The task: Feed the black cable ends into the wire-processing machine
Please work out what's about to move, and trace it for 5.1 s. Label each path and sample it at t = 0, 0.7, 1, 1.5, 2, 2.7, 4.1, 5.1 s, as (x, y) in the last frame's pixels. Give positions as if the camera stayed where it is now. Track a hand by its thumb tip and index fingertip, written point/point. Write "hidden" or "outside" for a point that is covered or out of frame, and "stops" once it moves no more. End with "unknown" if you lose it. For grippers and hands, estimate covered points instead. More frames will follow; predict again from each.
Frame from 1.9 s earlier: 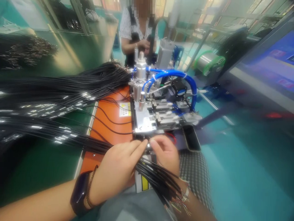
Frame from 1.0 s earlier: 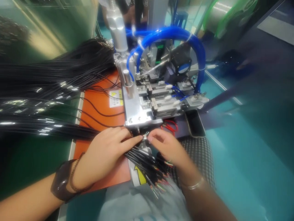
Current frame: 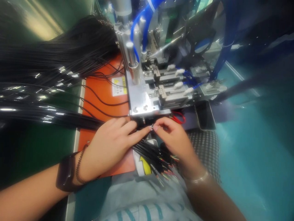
bundle of black cables with stripped ends: (87, 122) (88, 124) (88, 124) (88, 124) (89, 126) (79, 124) (68, 120) (72, 126)
left hand: (133, 135)/(151, 128) (133, 135)/(150, 128) (133, 136)/(151, 129) (134, 136)/(150, 129) (128, 140)/(150, 129) (128, 136)/(133, 136) (122, 134)/(132, 128) (130, 136)/(130, 142)
right hand: (155, 127)/(154, 129) (157, 127)/(156, 129) (157, 126)/(155, 128) (157, 127)/(156, 129) (155, 126)/(154, 129) (153, 125)/(152, 127) (147, 146)/(137, 143) (151, 130)/(149, 128)

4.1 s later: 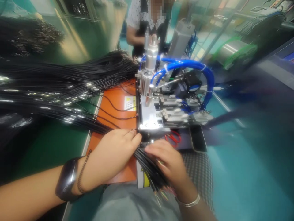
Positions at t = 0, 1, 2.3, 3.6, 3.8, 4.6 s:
bundle of black cables with stripped ends: (92, 125) (95, 131) (99, 127) (106, 132) stops
left hand: (131, 143)/(138, 140) (138, 146)/(136, 151) (138, 146)/(147, 139) (137, 148)/(153, 143) (136, 151)/(152, 143) (131, 153)/(152, 142)
right hand: (151, 157)/(144, 152) (155, 143)/(153, 141) (155, 141)/(154, 145) (157, 141)/(155, 144) stops

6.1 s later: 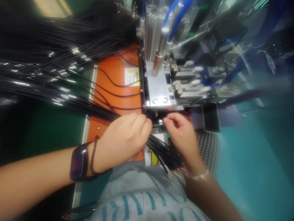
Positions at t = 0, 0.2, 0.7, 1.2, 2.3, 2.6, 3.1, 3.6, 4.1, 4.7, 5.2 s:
bundle of black cables with stripped ends: (94, 110) (94, 112) (93, 112) (88, 107) (87, 110) (84, 108) (82, 111) (83, 109) (88, 107) (95, 108) (93, 108)
left hand: (143, 129)/(146, 126) (140, 131)/(144, 129) (135, 134)/(146, 124) (134, 127)/(144, 120) (146, 133)/(154, 127) (148, 127)/(146, 128) (143, 127)/(143, 129) (144, 128)/(142, 134) (146, 128)/(153, 122) (146, 129)/(159, 123) (145, 128)/(158, 123)
right hand: (165, 119)/(165, 122) (163, 118)/(163, 123) (171, 153)/(161, 161) (158, 135)/(150, 133) (162, 130)/(161, 130) (167, 128)/(167, 121) (160, 131)/(157, 131) (160, 127)/(154, 129) (162, 123)/(162, 125) (165, 122)/(164, 121) (168, 119)/(169, 122)

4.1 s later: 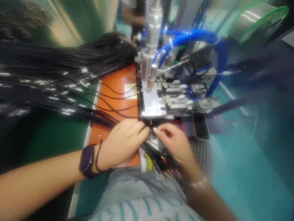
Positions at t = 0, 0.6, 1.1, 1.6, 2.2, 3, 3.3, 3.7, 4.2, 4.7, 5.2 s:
bundle of black cables with stripped ends: (94, 117) (99, 118) (98, 117) (101, 118) (104, 118) (100, 118) (99, 121) (97, 123) (94, 122) (91, 117) (94, 119)
left hand: (142, 135)/(149, 130) (142, 136)/(154, 130) (142, 136)/(153, 131) (143, 135)/(154, 130) (143, 136)/(155, 131) (145, 136)/(149, 132) (139, 139)/(142, 138) (137, 143)/(143, 135) (133, 147)/(139, 142) (132, 140)/(138, 135) (147, 144)/(152, 135)
right hand: (156, 130)/(156, 133) (159, 130)/(158, 129) (161, 127)/(162, 130) (158, 130)/(159, 134) (159, 128)/(158, 130) (158, 127)/(158, 129) (157, 126)/(158, 130) (158, 127)/(159, 129) (161, 133)/(159, 128) (158, 154)/(147, 150) (155, 138)/(152, 134)

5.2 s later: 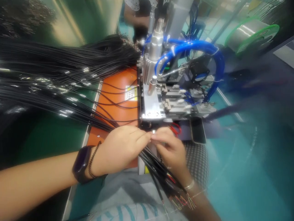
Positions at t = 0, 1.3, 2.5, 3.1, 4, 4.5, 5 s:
bundle of black cables with stripped ends: (94, 120) (96, 121) (102, 120) (100, 118) (94, 118) (93, 114) (95, 121)
left hand: (146, 146)/(152, 137) (141, 141)/(146, 136) (136, 137)/(154, 131) (140, 138)/(144, 135) (132, 142)/(136, 142) (137, 131)/(140, 128) (145, 141)/(143, 138)
right hand: (154, 140)/(151, 137) (156, 136)/(152, 136) (157, 130)/(156, 133) (156, 132)/(154, 133) (162, 159)/(154, 161) (158, 141)/(155, 136) (154, 138)/(151, 138)

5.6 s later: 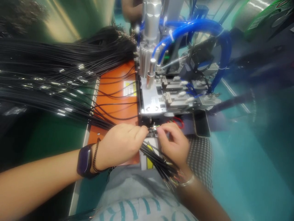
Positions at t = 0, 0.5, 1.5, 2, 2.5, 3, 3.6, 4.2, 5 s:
bundle of black cables with stripped ends: (92, 119) (94, 118) (99, 115) (99, 115) (101, 116) (97, 115) (94, 119) (87, 120) (80, 118)
left hand: (140, 135)/(142, 135) (143, 137)/(145, 135) (141, 132)/(154, 128) (142, 133)/(154, 128) (143, 133)/(155, 127) (145, 135)/(151, 129) (137, 138)/(139, 138) (135, 139)/(141, 129) (131, 138)/(139, 129)
right hand: (160, 130)/(158, 132) (154, 133)/(150, 135) (158, 129)/(157, 133) (159, 129)/(159, 132) (158, 125)/(158, 128) (159, 127)/(156, 124) (158, 125)/(158, 127) (161, 128)/(159, 130) unknown

